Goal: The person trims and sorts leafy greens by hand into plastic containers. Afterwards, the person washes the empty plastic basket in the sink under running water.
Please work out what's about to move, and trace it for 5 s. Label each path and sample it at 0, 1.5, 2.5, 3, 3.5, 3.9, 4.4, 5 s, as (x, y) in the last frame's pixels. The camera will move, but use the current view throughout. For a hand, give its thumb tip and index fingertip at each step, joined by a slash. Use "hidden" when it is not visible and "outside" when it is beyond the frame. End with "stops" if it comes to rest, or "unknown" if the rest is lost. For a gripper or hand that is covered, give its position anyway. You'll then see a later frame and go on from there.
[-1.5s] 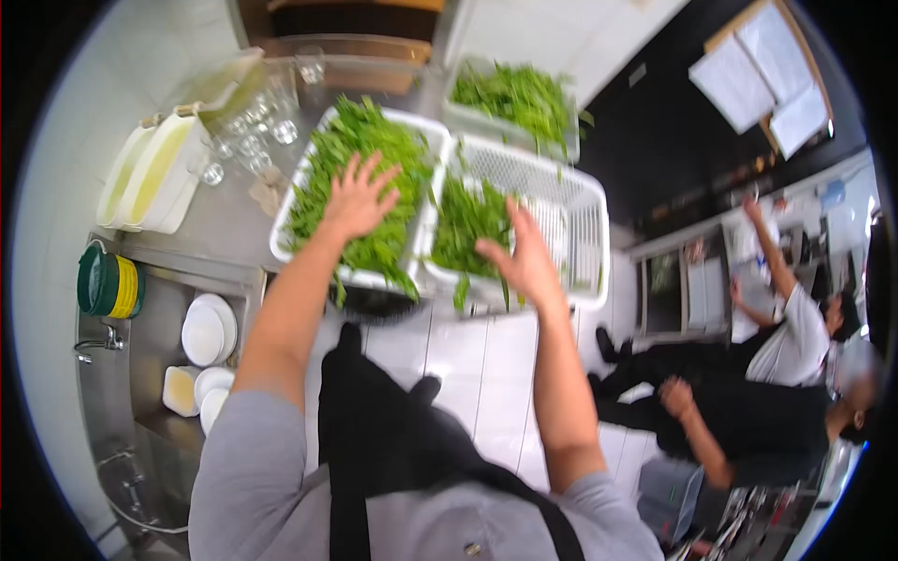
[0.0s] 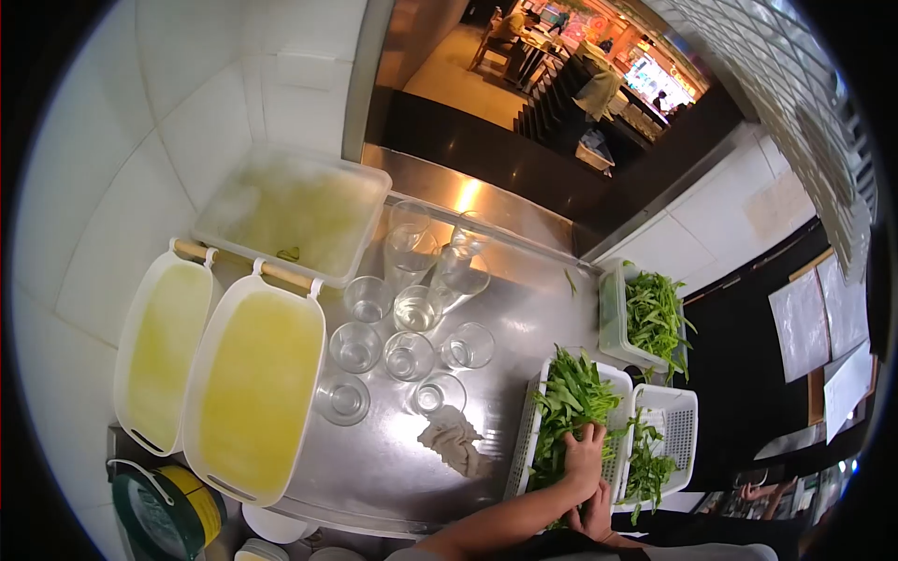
loose pile of leafy greens: (645, 463) (645, 463) (674, 436) (656, 451) stops
left hand: (588, 451)/(592, 429) (640, 456)/(646, 428) (676, 438)/(673, 425) (640, 466)/(657, 437) (680, 445)/(673, 447) (684, 433)/(681, 431) (732, 426)/(728, 422) (723, 418)/(718, 418)
right hand: (568, 505)/(589, 474) (705, 465)/(707, 460) (676, 472)/(674, 472) (676, 472)/(674, 470) (675, 448)/(670, 443) (687, 441)/(685, 436) (752, 431)/(751, 427) (737, 440)/(736, 439)

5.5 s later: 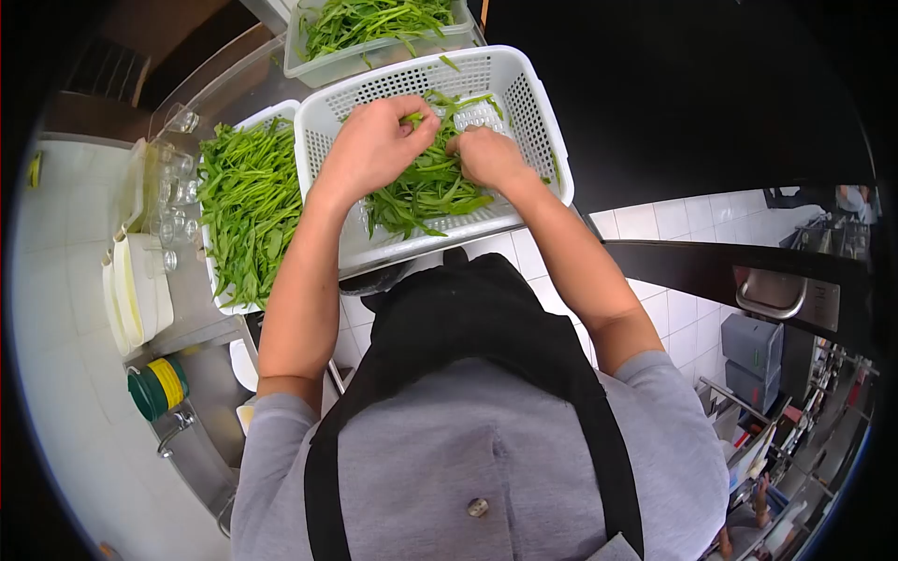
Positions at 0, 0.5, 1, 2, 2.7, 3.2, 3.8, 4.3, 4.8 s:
bunch of leafy green stems: (411, 122) (405, 129) (342, 136) (412, 125) (320, 128) (325, 148) (368, 130) (265, 137) (297, 157)
left hand: (432, 119)/(422, 121) (412, 127)/(414, 112) (354, 89)/(362, 87) (433, 118)/(431, 100) (332, 77)/(345, 75) (371, 95)/(367, 103) (405, 111)/(403, 100) (235, 60)/(247, 50) (305, 95)/(302, 103)
right hand: (470, 155)/(454, 151) (463, 111)/(451, 101) (482, 89)/(478, 75) (451, 109)/(453, 97) (478, 60)/(476, 52) (456, 142)/(457, 129) (441, 105)/(446, 94) (465, 90)/(461, 69) (466, 91)/(466, 87)

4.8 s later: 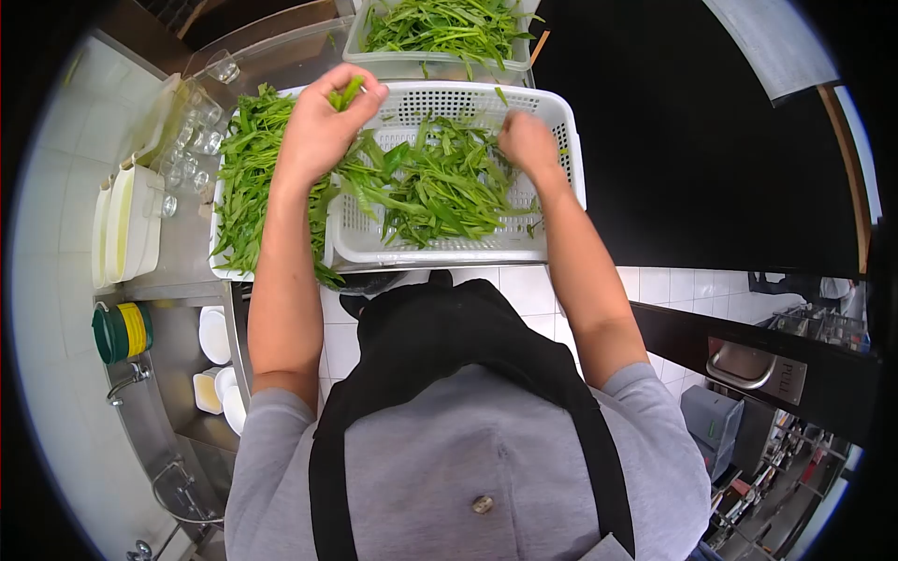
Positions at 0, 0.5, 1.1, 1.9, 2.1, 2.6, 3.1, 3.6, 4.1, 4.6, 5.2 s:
bunch of leafy green stems: (355, 140) (379, 168) (408, 206) (435, 154) (450, 150) (324, 122) (362, 160) (430, 144) (402, 157) (301, 165) (401, 202)
left hand: (384, 84)/(376, 90) (416, 152)/(414, 145) (435, 197)/(445, 183) (461, 143)/(463, 124) (470, 137)/(473, 127) (332, 50)/(349, 78) (396, 133)/(396, 126) (452, 139)/(451, 121) (416, 101)/(427, 101) (303, 99)/(308, 111) (440, 202)/(440, 191)
right hand: (510, 126)/(509, 122) (486, 191)/(488, 185) (470, 193)/(474, 190) (495, 134)/(504, 125) (492, 133)/(500, 129) (503, 149)/(501, 144) (483, 148)/(487, 139) (484, 131)/(489, 122) (491, 120)/(500, 118) (488, 214)/(491, 208) (490, 199)/(486, 193)

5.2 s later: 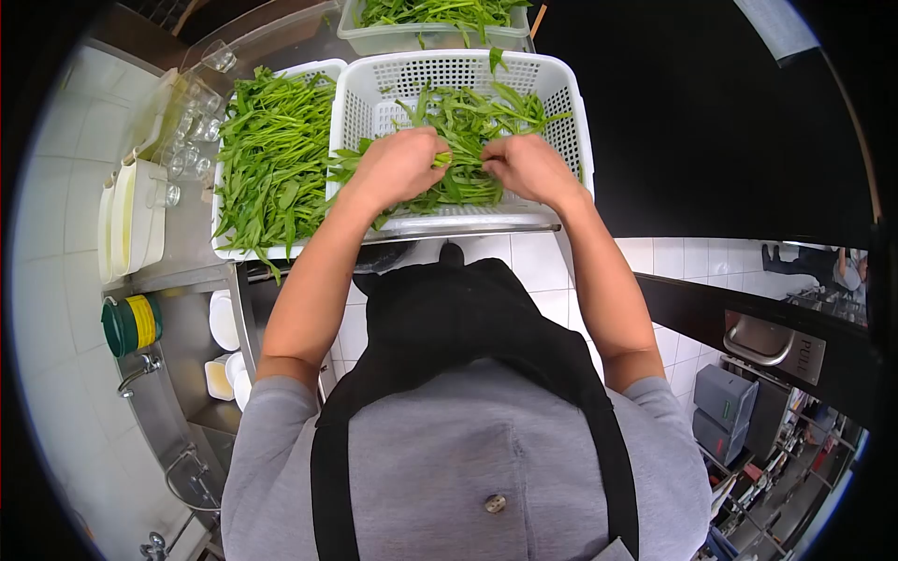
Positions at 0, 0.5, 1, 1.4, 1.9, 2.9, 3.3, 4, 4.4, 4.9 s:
bunch of leafy green stems: (400, 168) (420, 161) (427, 153) (420, 138) (417, 135) (358, 124) (375, 153) (413, 152) (413, 137) (368, 132)
left hand: (440, 166)/(440, 156) (453, 155)/(448, 143) (455, 150)/(458, 130) (442, 102)/(450, 103) (438, 92)/(445, 98) (361, 63)/(376, 78) (400, 101)/(373, 121) (435, 143)/(437, 131) (435, 106)/(436, 109) (386, 81)/(377, 106)
right hand: (492, 162)/(488, 157) (504, 130)/(507, 137) (495, 127)/(493, 134) (478, 94)/(478, 99) (473, 92)/(471, 95) (541, 107)/(541, 95) (487, 177)/(481, 172) (494, 140)/(498, 141) (487, 122)/(491, 122) (482, 181)/(473, 172)

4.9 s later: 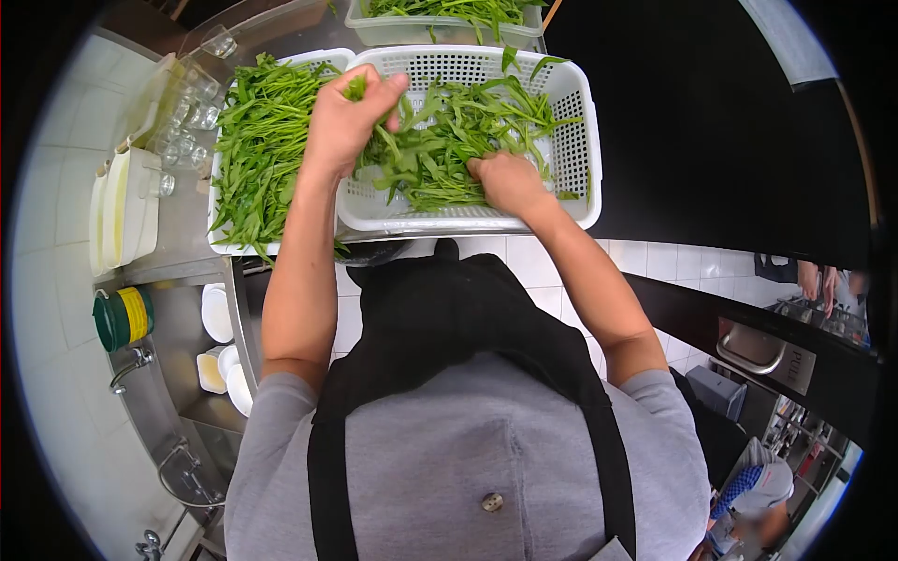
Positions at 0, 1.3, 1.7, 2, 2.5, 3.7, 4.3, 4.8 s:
bunch of leafy green stems: (382, 129) (454, 150) (440, 147) (438, 145) (459, 155) (214, 72) (263, 104) hidden
left hand: (403, 77)/(391, 103) (486, 144)/(485, 125) (459, 113)/(469, 116) (451, 108)/(461, 110) (488, 150)/(485, 136) (284, 53)/(263, 54) (322, 80)/(311, 61) (470, 146)/(468, 133)
right hand: (489, 182)/(480, 172) (524, 115)/(521, 111) (556, 101)/(566, 75) (497, 137)/(501, 132) (536, 132)/(528, 122) (490, 141)/(486, 131) (509, 150)/(508, 147) (508, 155)/(509, 140)

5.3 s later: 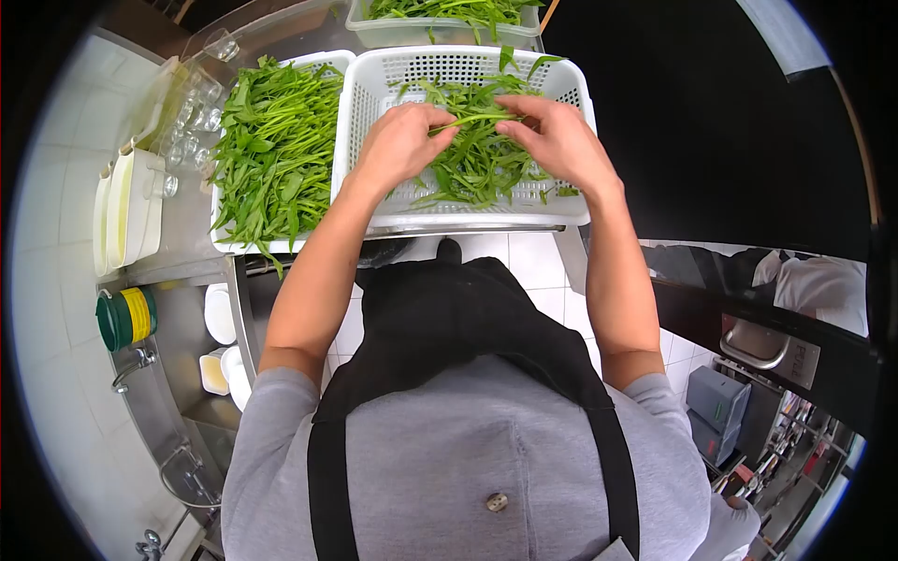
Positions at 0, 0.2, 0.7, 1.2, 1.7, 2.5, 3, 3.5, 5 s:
small bunch of leafy green stems: (463, 122) (466, 123) (406, 122) (412, 135) (476, 140) (435, 136) (398, 125) (411, 118) (365, 99)
left hand: (452, 128)/(447, 121) (470, 126)/(463, 117) (416, 76)/(425, 80) (429, 102)/(435, 99) (494, 133)/(488, 124) (459, 112)/(464, 106) (439, 88)/(430, 100) (442, 87)/(448, 82) (358, 53)/(374, 56)
right hand: (508, 122)/(507, 97) (503, 117)/(501, 110) (574, 79)/(576, 64) (513, 146)/(506, 141) (521, 133)/(513, 117) (523, 114)/(521, 101) (488, 143)/(493, 140) (489, 135)/(492, 133) (556, 94)/(557, 81)

